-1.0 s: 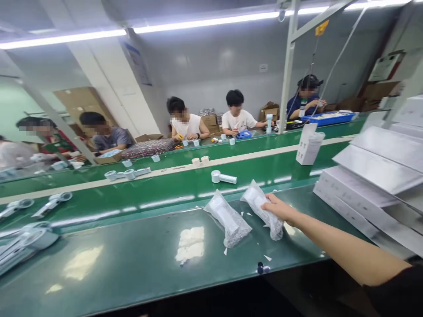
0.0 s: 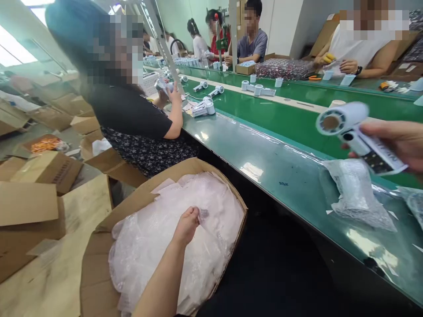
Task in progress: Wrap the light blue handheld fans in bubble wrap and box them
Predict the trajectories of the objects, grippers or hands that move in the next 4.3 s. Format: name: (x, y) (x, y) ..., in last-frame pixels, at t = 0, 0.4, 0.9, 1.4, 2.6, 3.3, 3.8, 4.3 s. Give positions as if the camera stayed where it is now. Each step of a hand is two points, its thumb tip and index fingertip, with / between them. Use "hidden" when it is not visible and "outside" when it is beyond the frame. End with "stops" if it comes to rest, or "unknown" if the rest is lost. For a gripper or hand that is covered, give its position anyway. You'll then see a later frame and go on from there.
light blue handheld fan: (358, 137) (252, 224) (242, 233) (240, 240) (259, 250) (315, 291) (407, 280) hidden
bubble wrap bag: (205, 220) (183, 213) (216, 223) (216, 227) (228, 234) (330, 292) outside hidden
left hand: (200, 208)/(200, 213) (188, 209)/(188, 209) (211, 227)/(213, 228) (220, 235)/(221, 232) (248, 254)/(256, 246) (316, 290)/(310, 278) unknown
right hand: (358, 129)/(339, 138) (242, 222)/(245, 218) (234, 227)/(235, 227) (237, 237)/(230, 233) (254, 247)/(260, 238) (351, 308)/(354, 315) unknown

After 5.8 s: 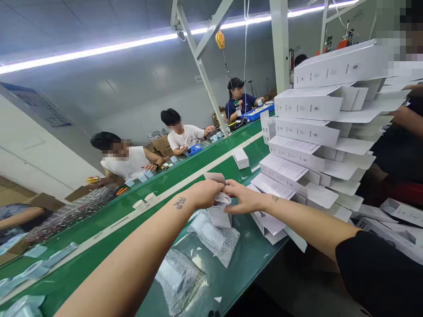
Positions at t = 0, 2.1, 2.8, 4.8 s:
light blue handheld fan: (214, 237) hidden (219, 148) hidden
bubble wrap bag: (215, 239) hidden (219, 148) hidden
bubble-wrapped light blue fan: (177, 279) hidden hidden (162, 267)
white product box: (219, 211) (196, 179) stops
white product box: (241, 158) (221, 164) (225, 162) (233, 153)
right hand: (227, 213)/(223, 202) (223, 179)/(227, 168) (226, 150)/(226, 154) (231, 201)/(231, 203)

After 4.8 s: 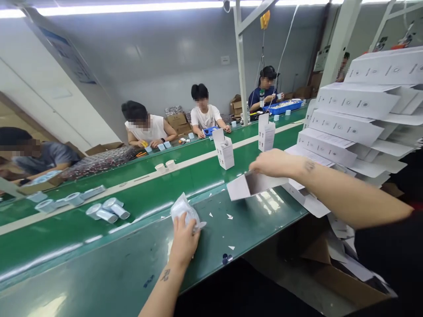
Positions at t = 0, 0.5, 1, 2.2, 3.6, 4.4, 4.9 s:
bubble-wrapped light blue fan: (186, 214) (194, 179) (160, 175) (207, 198) hidden hidden hidden
light blue handheld fan: (116, 208) (116, 208) (116, 208) (116, 208) outside hidden hidden
light blue handheld fan: (101, 213) (101, 213) (101, 213) (101, 213) (119, 295) (136, 281) (136, 281)
white product box: (252, 184) (221, 202) (217, 202) hidden outside stops
left hand: (196, 228)/(194, 224) (175, 189)/(164, 178) (148, 176)/(134, 168) (208, 214)/(201, 202) outside outside outside
right hand: (257, 173)/(257, 175) (209, 171)/(196, 170) (208, 187)/(206, 181) unknown

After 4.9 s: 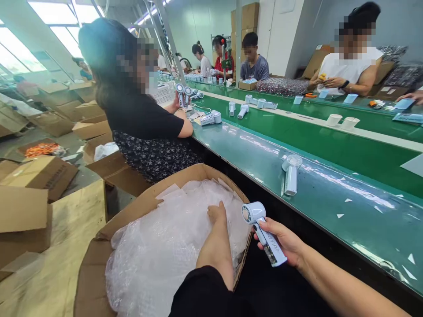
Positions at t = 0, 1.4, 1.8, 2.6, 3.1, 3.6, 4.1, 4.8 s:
light blue handheld fan: (263, 232) (269, 238) (275, 250) (278, 249) (272, 243) (276, 252) (285, 282) (370, 279)
bubble wrap bag: (215, 204) (239, 205) (246, 209) (246, 211) (249, 211) (250, 228) (269, 243) (370, 280)
left hand: (221, 199)/(216, 200) (236, 222)/(231, 211) (250, 222)/(247, 227) (254, 228)/(254, 230) (243, 229)/(246, 230) (263, 246)/(267, 247) (267, 288)/(275, 287) outside
right hand: (258, 222)/(257, 222) (261, 235)/(252, 216) (271, 248)/(260, 234) (266, 245)/(260, 226) (263, 235)/(265, 226) (270, 231)/(271, 231) (300, 289)/(301, 295) (373, 263)/(344, 227)

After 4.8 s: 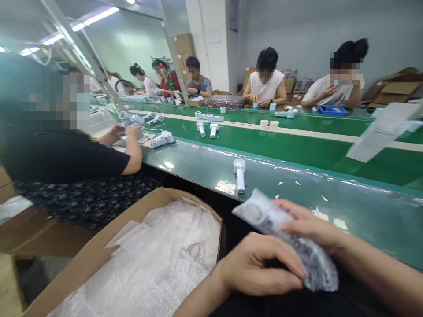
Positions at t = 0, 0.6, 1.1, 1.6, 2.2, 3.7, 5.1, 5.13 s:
light blue handheld fan: (286, 240) (311, 184) stops
bubble wrap bag: (286, 240) (311, 184) stops
light blue handheld fan: (239, 173) (239, 173) (236, 192) (214, 236) (202, 251) (228, 242) (267, 246) (266, 245)
bubble wrap bag: hidden (208, 223) (167, 261) (186, 256) (196, 260) (207, 212) (236, 226) (235, 229)
left hand: (295, 276)/(302, 278) (213, 221)/(209, 223) (171, 254)/(169, 250) (163, 273)/(174, 251) (200, 254)/(200, 251) (206, 239)/(209, 239) (252, 248)/(252, 245) (254, 252)/(255, 252)
right hand: (281, 228)/(270, 208) (268, 169)/(281, 158) (234, 191)/(232, 190) (217, 235)/(206, 227) (209, 250)/(201, 250) (226, 251)/(225, 231) (268, 248)/(258, 221) (268, 246)/(259, 225)

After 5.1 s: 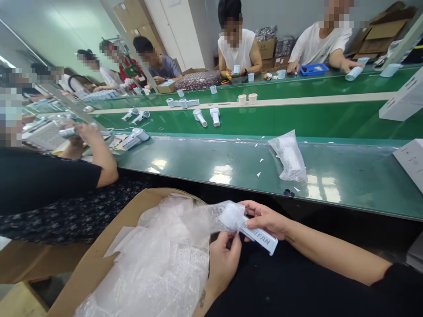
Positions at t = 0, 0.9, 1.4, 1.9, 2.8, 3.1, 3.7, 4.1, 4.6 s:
light blue handheld fan: (247, 226) (280, 221) (332, 158) (391, 87) outside (414, 92) hidden hidden hidden
bubble wrap bag: (217, 217) (279, 220) (332, 157) (391, 87) outside (418, 90) hidden hidden hidden
white product box: hidden outside outside (421, 142) outside outside outside (422, 86) (359, 81)
white product box: hidden hidden outside outside outside outside outside outside (421, 142)
left hand: (238, 234)/(239, 234) (278, 229)/(263, 196) unknown
right hand: (247, 229)/(240, 208) (303, 209)/(300, 217) outside (378, 150)/(378, 142) (371, 138)/(384, 114) (382, 113)/outside (373, 122)/(387, 97) outside outside

